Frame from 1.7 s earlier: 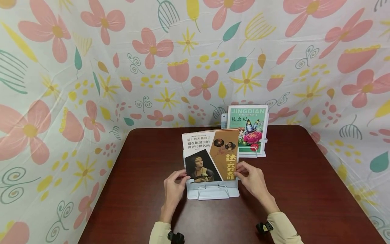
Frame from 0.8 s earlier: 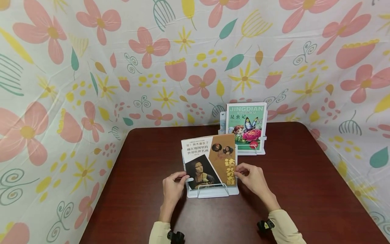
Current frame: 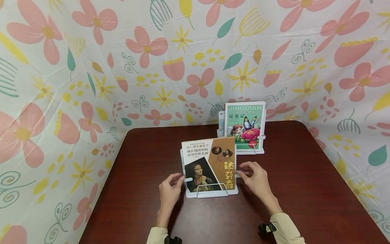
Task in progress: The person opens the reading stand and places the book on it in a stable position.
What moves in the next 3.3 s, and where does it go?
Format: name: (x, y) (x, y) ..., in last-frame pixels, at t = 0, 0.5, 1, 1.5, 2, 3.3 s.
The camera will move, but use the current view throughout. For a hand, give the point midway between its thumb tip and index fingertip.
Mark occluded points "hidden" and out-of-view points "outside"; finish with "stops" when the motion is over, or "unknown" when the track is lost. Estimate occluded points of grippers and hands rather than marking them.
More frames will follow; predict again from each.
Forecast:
brown and white Da Vinci art book: (209, 165) (209, 165) (208, 163) (202, 159) (194, 156) hidden
pale blue metal reading stand: (210, 174) (210, 174) (208, 171) (203, 167) (195, 164) hidden
left hand: (190, 176) (190, 176) (189, 173) (184, 167) (177, 164) unknown
right hand: (245, 170) (241, 171) (238, 170) (233, 167) (224, 164) unknown

